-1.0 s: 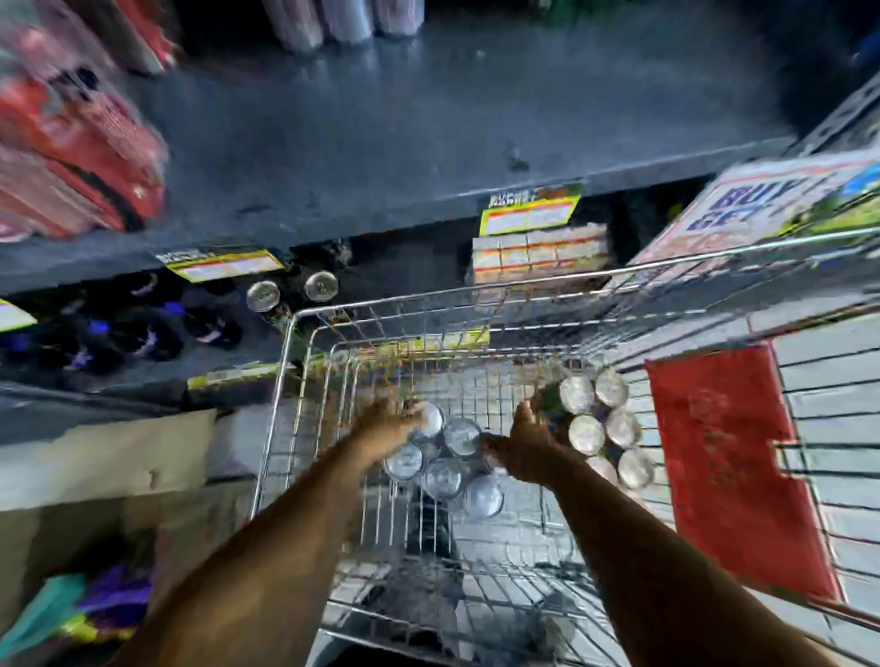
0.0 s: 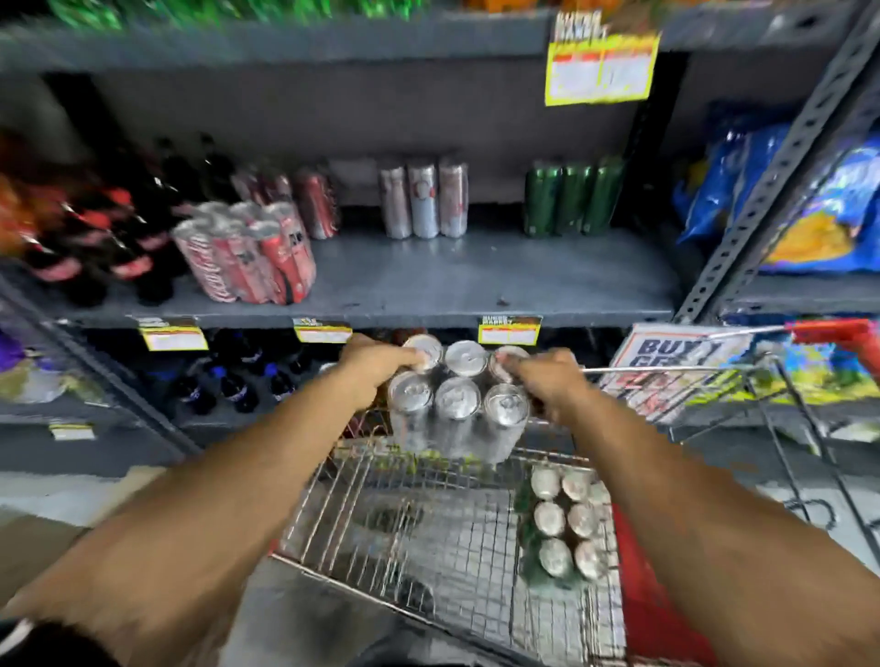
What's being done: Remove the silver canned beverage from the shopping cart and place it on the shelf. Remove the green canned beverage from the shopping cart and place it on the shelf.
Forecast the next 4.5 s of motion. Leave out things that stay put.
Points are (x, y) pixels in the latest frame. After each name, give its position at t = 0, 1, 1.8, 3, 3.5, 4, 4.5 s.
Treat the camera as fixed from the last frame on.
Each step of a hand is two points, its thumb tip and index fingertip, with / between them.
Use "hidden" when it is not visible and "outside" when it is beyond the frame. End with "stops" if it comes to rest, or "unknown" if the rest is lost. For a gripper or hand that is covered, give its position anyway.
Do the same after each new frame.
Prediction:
six-pack of silver cans: (459, 396) (371, 237) stops
six-pack of green cans: (564, 525) (564, 525) (564, 525) (539, 517) (521, 448) (526, 250) (517, 247)
left hand: (432, 365)/(407, 359) (321, 199)/(317, 205) (476, 307)/(467, 291) (532, 469)/(522, 468) (489, 408)/(474, 416) (481, 216)/(460, 219) (476, 211)/(459, 215)
right hand: (487, 357)/(502, 377) (392, 195)/(400, 194) (561, 345)/(572, 325) (563, 548)/(561, 546) (572, 431)/(581, 440) (585, 196)/(605, 216) (569, 215)/(568, 231)

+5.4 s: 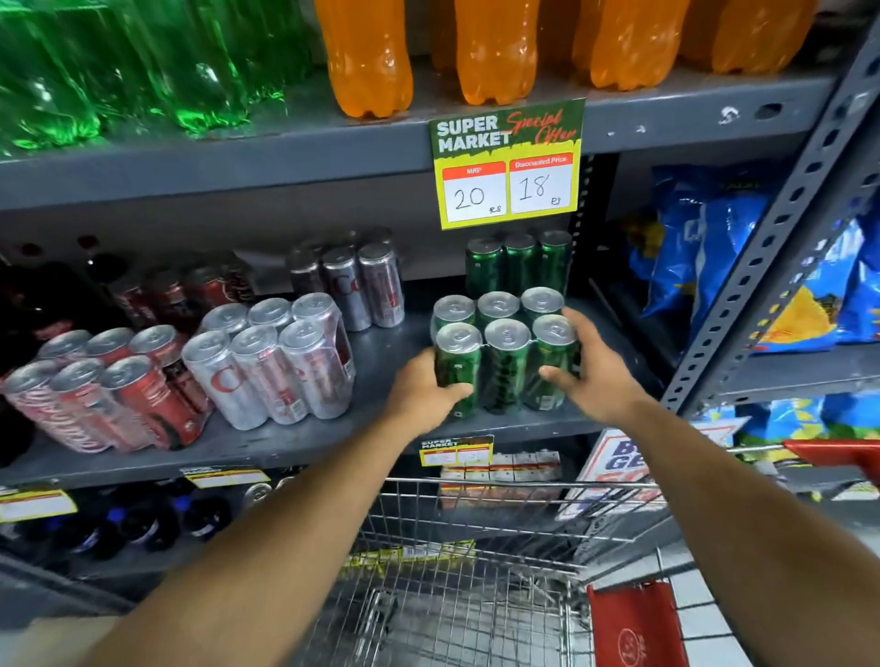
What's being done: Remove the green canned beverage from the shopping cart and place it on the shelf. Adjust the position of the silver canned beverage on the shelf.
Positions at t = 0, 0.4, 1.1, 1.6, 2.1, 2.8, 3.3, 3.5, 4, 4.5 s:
six-pack of silver cans: (271, 360) (271, 360) (271, 360) (271, 360) (271, 360) (272, 361) (326, 360) (325, 360) (326, 368) (326, 373)
six-pack of green cans: (503, 351) (548, 342) (549, 344) stops
left hand: (475, 389)/(456, 364) (518, 381)/(495, 356) (518, 383)/(493, 361) (522, 392)/(493, 361) (240, 347)/(201, 297) (229, 374)/(203, 329) (280, 373)/(256, 326) (280, 373)/(256, 325) (281, 382)/(255, 331) (280, 386)/(256, 334)
right hand: (542, 368)/(562, 308) (588, 360)/(604, 304) (589, 361)/(605, 302) (592, 369)/(617, 304) (388, 356)/(392, 291) (309, 369)/(309, 317) (359, 372)/(364, 313) (358, 370)/(365, 312) (360, 378)/(367, 319) (360, 382)/(370, 321)

